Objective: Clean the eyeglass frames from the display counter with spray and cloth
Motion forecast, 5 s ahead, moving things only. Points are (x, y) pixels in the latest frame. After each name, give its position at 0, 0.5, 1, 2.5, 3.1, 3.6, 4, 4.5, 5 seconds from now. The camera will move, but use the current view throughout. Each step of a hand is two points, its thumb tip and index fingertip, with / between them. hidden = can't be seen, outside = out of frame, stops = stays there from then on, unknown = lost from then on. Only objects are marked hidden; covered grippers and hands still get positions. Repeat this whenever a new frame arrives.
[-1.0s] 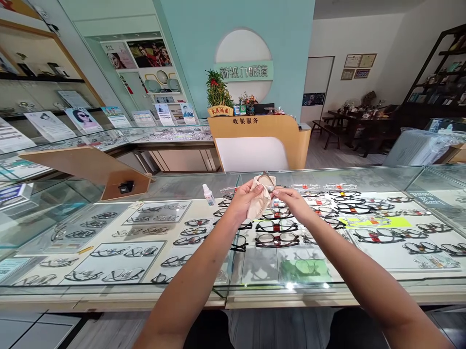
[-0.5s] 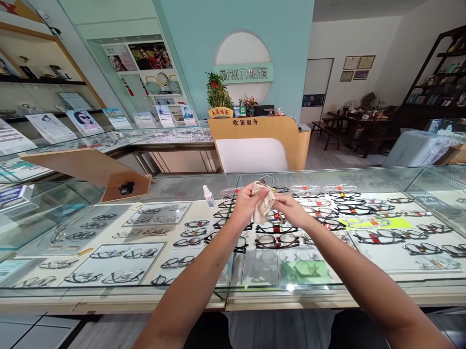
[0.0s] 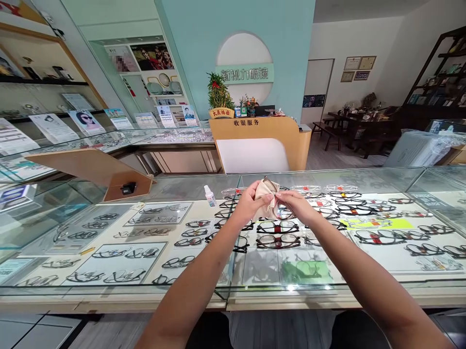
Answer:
beige cleaning cloth: (267, 198) (263, 203) (264, 201) (253, 159) (224, 147) (225, 147) (229, 146) (229, 145) (238, 148)
translucent brown eyeglasses: (271, 190) (269, 192) (268, 191) (299, 159) (269, 127) (269, 128) (271, 131) stops
left hand: (274, 196)/(270, 188) (265, 184)/(266, 194) (273, 192)/(267, 192) (290, 170)/(278, 126) (259, 144)/(229, 118) (260, 141)/(233, 121) (262, 142)/(236, 124) (264, 142)/(237, 126) (269, 143)/(242, 126)
right hand: (275, 194)/(274, 203) (273, 198)/(270, 213) (273, 201)/(269, 206) (304, 149)/(299, 181) (296, 148)/(308, 114) (295, 145)/(306, 121) (296, 145)/(304, 127) (296, 145)/(301, 130) (291, 146)/(300, 133)

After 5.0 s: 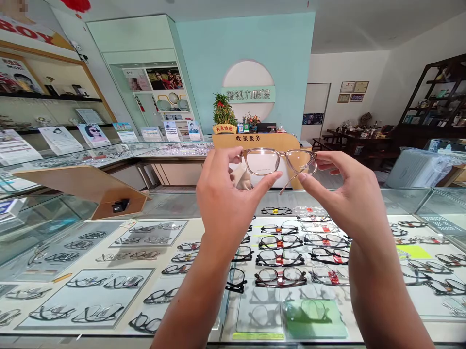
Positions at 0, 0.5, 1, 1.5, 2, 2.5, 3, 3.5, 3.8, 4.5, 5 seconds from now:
left hand: (276, 172)/(247, 154) (278, 171)/(247, 152) (277, 171)/(245, 149) (276, 170)/(246, 147) (273, 169)/(245, 145) (273, 170)/(245, 142) (272, 170)/(245, 142) (275, 170)/(248, 147) (275, 171)/(249, 148) (275, 170)/(246, 146) (272, 168)/(241, 140)
right hand: (300, 176)/(310, 161) (299, 175)/(307, 164) (298, 175)/(306, 162) (296, 175)/(304, 165) (294, 176)/(305, 167) (293, 176)/(302, 169) (291, 176)/(303, 167) (298, 173)/(317, 154) (301, 173)/(320, 152) (302, 178)/(320, 148) (322, 158)/(321, 152)

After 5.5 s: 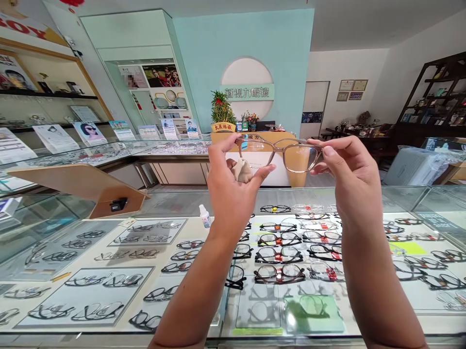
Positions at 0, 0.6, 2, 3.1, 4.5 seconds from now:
beige cleaning cloth: (242, 171) (245, 172) (236, 171) (269, 198) (193, 173)
translucent brown eyeglasses: (279, 155) (283, 156) (281, 157) (287, 151) (280, 223)
left hand: (273, 165)/(238, 137) (278, 168)/(243, 137) (279, 167)/(236, 141) (282, 159)/(288, 176) (165, 132)/(192, 147)
right hand: (324, 148)/(322, 152) (326, 145)/(322, 147) (325, 143)/(320, 154) (290, 172)/(289, 169) (277, 226)/(277, 215)

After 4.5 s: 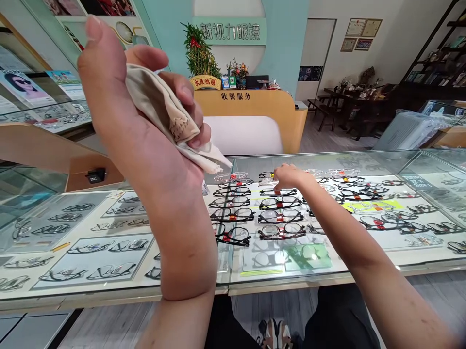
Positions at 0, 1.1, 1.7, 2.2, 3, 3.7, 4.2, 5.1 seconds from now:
beige cleaning cloth: (173, 116) (167, 117) (170, 117) (201, 140) (262, 171) (279, 182) (265, 183) (248, 172)
black round eyeglasses with yellow tag: (270, 175) (271, 176) (271, 176) (270, 158) (278, 160) (290, 171) (292, 173) (290, 171)
right hand: (276, 191)/(276, 181) (267, 179)/(275, 179) (266, 179)/(273, 180) (265, 161)/(271, 165) (279, 181)/(275, 164) (290, 167)/(284, 173) (292, 169)/(292, 171) (300, 168)/(298, 173)

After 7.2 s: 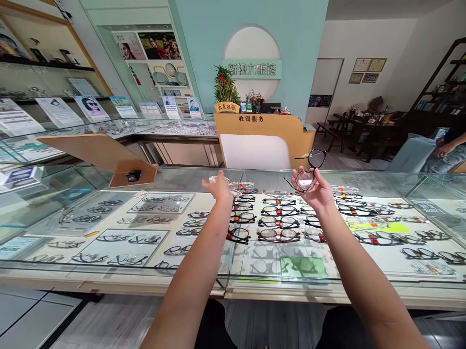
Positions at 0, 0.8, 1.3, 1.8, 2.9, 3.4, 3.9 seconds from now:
beige cleaning cloth: (214, 180) (232, 177) (258, 192) (263, 199) (258, 184) (261, 187) hidden
black round eyeglasses with yellow tag: (310, 170) (305, 172) (298, 176) (295, 176) (280, 186) (287, 180) (289, 180)
small white spray bottle: hidden (234, 172) (256, 176) (264, 179) (265, 182) (269, 185) hidden
left hand: (220, 167)/(207, 169) (236, 164)/(235, 164) (251, 164)/(256, 170) (265, 172)/(265, 171) (270, 179)/(266, 190) (274, 183)/(268, 192) unknown
right hand: (313, 168)/(312, 171) (310, 172)/(306, 174) (300, 176)/(297, 176) (297, 176)/(294, 176) (280, 186)/(283, 189) (288, 179)/(289, 183) (290, 179)/(292, 183)

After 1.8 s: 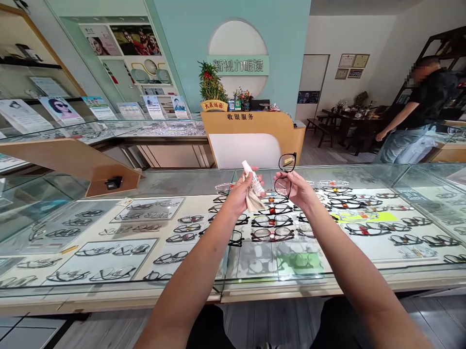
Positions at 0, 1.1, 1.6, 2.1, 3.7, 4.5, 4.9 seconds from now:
beige cleaning cloth: (253, 200) (248, 185) (252, 187) hidden hidden (264, 196) (268, 197)
black round eyeglasses with yellow tag: (285, 174) (270, 185) (277, 179) (279, 179) (283, 175) (281, 176) (278, 177)
small white spray bottle: (253, 179) (254, 183) (259, 185) hidden (210, 188) stops
left hand: (254, 172)/(255, 171) (260, 179)/(256, 190) (265, 183)/(259, 193) unknown
right hand: (287, 174)/(284, 175) (270, 186)/(274, 188) (278, 178)/(279, 182) (280, 178)/(282, 182) (285, 174)/(286, 178) (282, 176)/(285, 179) (279, 178)/(280, 182)

